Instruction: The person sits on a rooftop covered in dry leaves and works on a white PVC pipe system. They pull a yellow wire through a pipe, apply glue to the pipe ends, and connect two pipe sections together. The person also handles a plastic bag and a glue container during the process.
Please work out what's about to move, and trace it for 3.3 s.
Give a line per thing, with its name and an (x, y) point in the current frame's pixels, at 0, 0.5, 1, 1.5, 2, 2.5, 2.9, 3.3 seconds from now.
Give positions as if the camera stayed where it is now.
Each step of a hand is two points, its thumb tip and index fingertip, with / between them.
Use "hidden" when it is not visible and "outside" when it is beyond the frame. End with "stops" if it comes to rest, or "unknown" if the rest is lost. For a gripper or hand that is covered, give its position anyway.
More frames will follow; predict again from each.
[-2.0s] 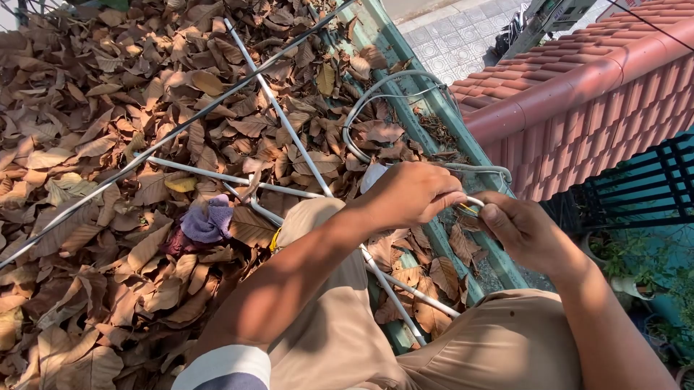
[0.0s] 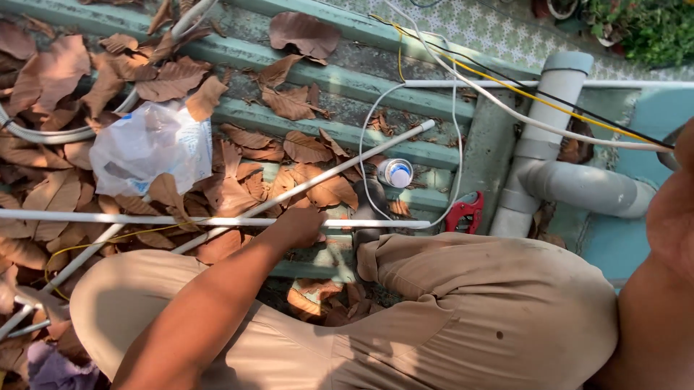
straight white PVC pipe: (184, 220) (196, 202) outside outside stops
white PVC pipe with bent end: (266, 205) (266, 205) (266, 205) (266, 205) (266, 205) (235, 215) (132, 257) (133, 263)
bundle of white, yellow and black wires: hidden (626, 236) (390, 95) (335, 123) (366, 70) (396, 61) (385, 117) (364, 155)
left hand: (320, 237)/(320, 225) (302, 203)/(293, 208) (284, 165)/(284, 158) (152, 151)/(144, 115) (87, 260)/(91, 253) (156, 260)/(160, 247) (61, 284)/(52, 281) (42, 284)/(34, 302)

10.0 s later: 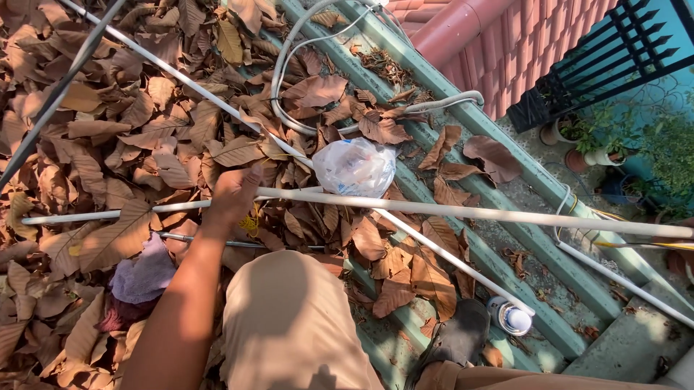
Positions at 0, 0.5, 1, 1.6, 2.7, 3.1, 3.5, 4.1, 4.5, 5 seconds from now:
white PVC pipe with bent end: (455, 212) (465, 111) (414, 199) (395, 189) (396, 209) (396, 209) (396, 209) (396, 209) (396, 209) (388, 193)
bundle of white, yellow and black wires: (626, 239) (647, 215) (542, 220) (581, 323) (575, 321) (605, 320) (603, 335) (600, 323) (627, 324) (650, 309)
small glue can with white cap: (511, 316) (511, 316) (511, 316) (517, 319) (520, 319) (558, 327) (562, 329) (561, 328) (583, 316) (606, 301)
left hand: (257, 164)/(260, 193) (244, 140)/(231, 127) (463, 205)/(455, 196) (435, 207)/(403, 213) (501, 330)/(519, 302) (554, 344)/(560, 326) (555, 344)/(563, 324) (542, 348)/(558, 318) (519, 321)/(530, 285) (440, 318)/(436, 307)

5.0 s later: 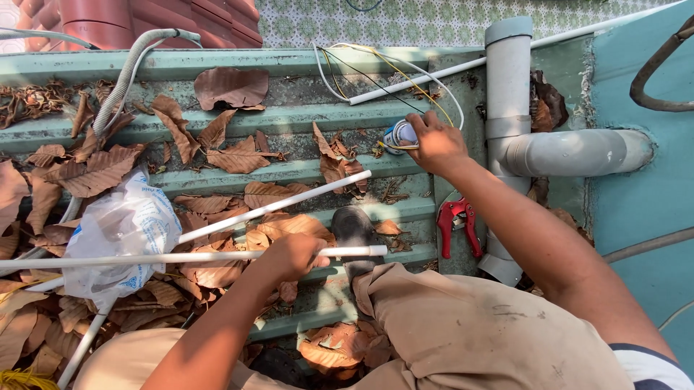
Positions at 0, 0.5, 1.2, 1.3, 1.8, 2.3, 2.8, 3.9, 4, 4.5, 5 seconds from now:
white PVC pipe with bent end: (146, 259) outside outside outside outside (1, 258) outside outside outside (19, 275) (30, 283)
bundle of white, yellow and black wires: (434, 104) (369, 139) (348, 156) (325, 169) (329, 162) (350, 132) (374, 142) (364, 157) (377, 141) (378, 142) (368, 117)
small glue can with white cap: (400, 136) (394, 150) stops
left hand: (325, 265)/(319, 255) (225, 191)/(207, 201) (202, 199)/(204, 192) (224, 213)/(220, 200) (203, 199)/(207, 204) (244, 196)/(236, 191) (211, 190)/(205, 192) (237, 210)/(238, 199) (225, 206)/(229, 199) (246, 205)/(249, 191) (256, 214)/(258, 198)
right hand: (405, 145)/(411, 122) (386, 119)/(384, 147) (361, 139)/(365, 164) (331, 155)/(331, 160) (333, 137)/(343, 158) (335, 153)/(318, 143) (392, 116)/(386, 110) (377, 136)/(354, 157) (385, 117)/(389, 150) (379, 119)/(361, 140) (386, 134)/(373, 156)

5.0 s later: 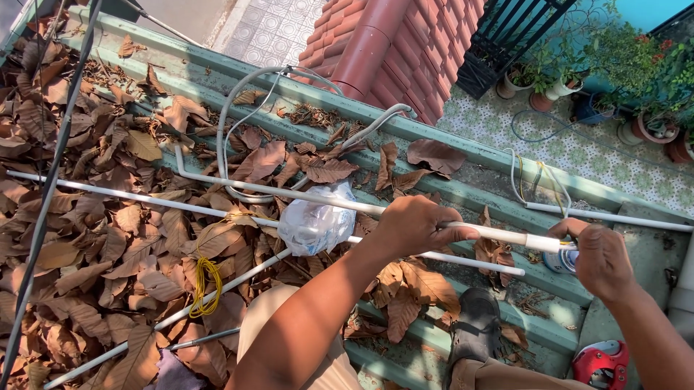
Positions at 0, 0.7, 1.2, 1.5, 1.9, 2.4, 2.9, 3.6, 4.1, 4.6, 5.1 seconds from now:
white PVC pipe with bent end: (347, 205) (326, 191) (302, 185) (307, 182) (309, 185) (323, 193) (324, 195) (303, 195) (319, 193) (319, 195) (337, 205)
bundle of white, yellow and black wires: (566, 217) (576, 237) (579, 228) (557, 248) (554, 260) (546, 244) (544, 249) (557, 240) (547, 245) (560, 222) (565, 224)
left hand: (469, 237)/(453, 232) (445, 212)/(422, 215) (436, 207)/(422, 212) (429, 215)/(417, 219) (427, 221)/(415, 226) (441, 224)/(421, 229) (453, 233)/(429, 233) (440, 218)/(424, 221) (455, 230)/(443, 228) (461, 232)/(448, 229) (461, 245)/(443, 235)
right hand: (584, 234)/(550, 251) (604, 244)/(578, 257) (632, 250)/(588, 237) (593, 258)/(573, 248) (584, 263)/(557, 252) (569, 234)/(544, 244) (564, 230)/(541, 242) (574, 229)/(569, 255) (570, 229)/(545, 254) (558, 234)/(546, 260) (559, 244)/(575, 276)

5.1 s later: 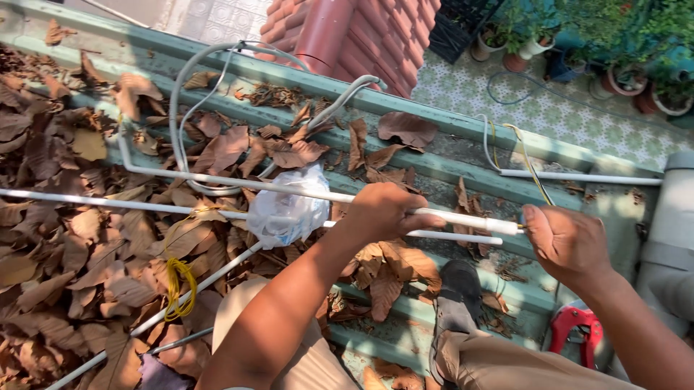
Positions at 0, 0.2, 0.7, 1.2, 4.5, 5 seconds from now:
white PVC pipe with bent end: (304, 192) (311, 191) (302, 197) (293, 233) (467, 192) (453, 200)
bundle of white, yellow and black wires: (540, 191) (535, 192) (528, 189) (536, 182) hidden (179, 333)
left hand: (435, 223)/(418, 213) (442, 220)/(427, 209) (446, 221)/(418, 214) (433, 224)/(437, 225) unknown
right hand: (535, 211)/(551, 243) (557, 198)/(533, 220) (543, 198)/(528, 189) (482, 228)/(464, 214) (538, 116)/(573, 147) (507, 141)/(539, 165)

